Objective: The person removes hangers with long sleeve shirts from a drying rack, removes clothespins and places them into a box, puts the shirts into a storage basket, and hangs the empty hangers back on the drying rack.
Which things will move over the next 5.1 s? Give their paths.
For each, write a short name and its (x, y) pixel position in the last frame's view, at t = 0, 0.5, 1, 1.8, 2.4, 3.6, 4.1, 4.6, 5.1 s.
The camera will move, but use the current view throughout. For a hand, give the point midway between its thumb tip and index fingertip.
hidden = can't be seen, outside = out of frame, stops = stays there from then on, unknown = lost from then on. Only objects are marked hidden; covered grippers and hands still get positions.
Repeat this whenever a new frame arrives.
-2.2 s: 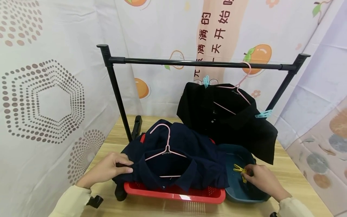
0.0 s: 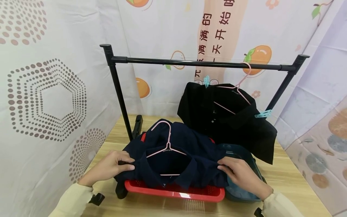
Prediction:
navy blue shirt: (179, 157) (178, 154) (180, 152) (179, 149) (177, 149) (175, 147) (175, 147) (174, 146) (172, 144)
pink wire hanger: (169, 150) (169, 144) (162, 146) (156, 140) (148, 141) (147, 138) stops
left hand: (132, 168) (136, 160) (149, 152) (147, 144) (139, 147) (137, 142) (137, 143) stops
right hand: (218, 169) (220, 162) (215, 159) (218, 155) (216, 150) (207, 143) (210, 147) (214, 144) (213, 140)

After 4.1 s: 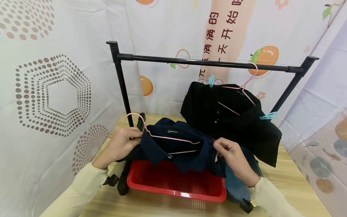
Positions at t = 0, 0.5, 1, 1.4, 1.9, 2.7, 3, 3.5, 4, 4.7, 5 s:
pink wire hanger: (151, 137) (150, 137) (151, 134) (149, 136) (152, 140) (153, 142) (153, 144) (150, 139) (151, 139) (153, 141) (154, 141)
left hand: (140, 142) (141, 142) (140, 144) (141, 143) (145, 145) (144, 149) (145, 148) (142, 145) (142, 147) (144, 144) (145, 145)
right hand: (213, 148) (218, 145) (217, 141) (212, 135) (205, 140) (213, 135) (210, 138) (212, 142) (205, 145) (203, 146) (200, 152)

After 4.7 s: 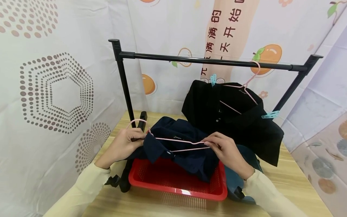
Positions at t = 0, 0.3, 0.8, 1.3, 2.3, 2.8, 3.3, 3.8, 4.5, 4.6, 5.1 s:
navy blue shirt: (178, 146) (176, 147) (175, 149) (175, 151) (174, 152) stops
pink wire hanger: (154, 139) (156, 139) (162, 136) (177, 134) (196, 132) (208, 133) (210, 131) (216, 118) (211, 101) (211, 96) (208, 81)
left hand: (146, 142) (147, 143) (145, 142) (144, 145) (143, 145) (142, 153) (140, 155) (128, 166) (129, 168) stops
right hand: (204, 145) (201, 150) (211, 147) (226, 149) (243, 151) (254, 154) (257, 154) (258, 151) (256, 137) (254, 133) (251, 117)

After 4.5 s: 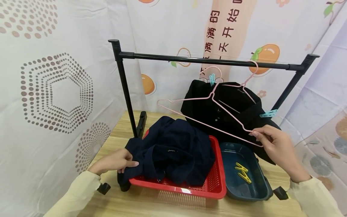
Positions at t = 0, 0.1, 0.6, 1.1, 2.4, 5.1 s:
pink wire hanger: (210, 100) (210, 96) (207, 80) (206, 77) hidden (276, 93)
right hand: (254, 135) (253, 132) (249, 116) (250, 112) unknown

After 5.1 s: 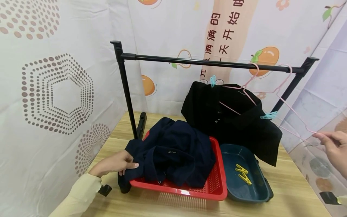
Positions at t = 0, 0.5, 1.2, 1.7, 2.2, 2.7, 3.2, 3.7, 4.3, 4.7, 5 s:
left hand: (129, 168) (129, 169) (125, 158) (123, 165) (122, 171) (122, 166) (142, 140) unknown
right hand: (320, 135) (317, 138) (252, 145) (210, 158) (202, 161) (203, 161) (203, 161) (205, 159) (205, 138) (204, 138) (201, 125)

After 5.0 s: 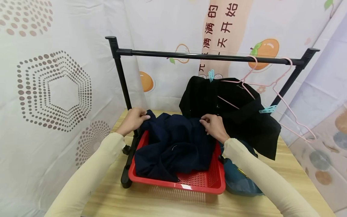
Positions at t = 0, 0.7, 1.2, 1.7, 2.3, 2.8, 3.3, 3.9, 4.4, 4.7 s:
navy blue shirt: (175, 145) (172, 147) (173, 147) (174, 147) (175, 142) (179, 154) (178, 155) (178, 157) (178, 162) (179, 163)
left hand: (144, 118) (155, 149) (151, 125) (152, 129) (155, 117) (150, 164) (159, 134) (148, 144) (146, 170) (149, 177)
right hand: (200, 121) (192, 156) (196, 130) (193, 128) (197, 117) (199, 175) (199, 137) (201, 142) (202, 175) (202, 175)

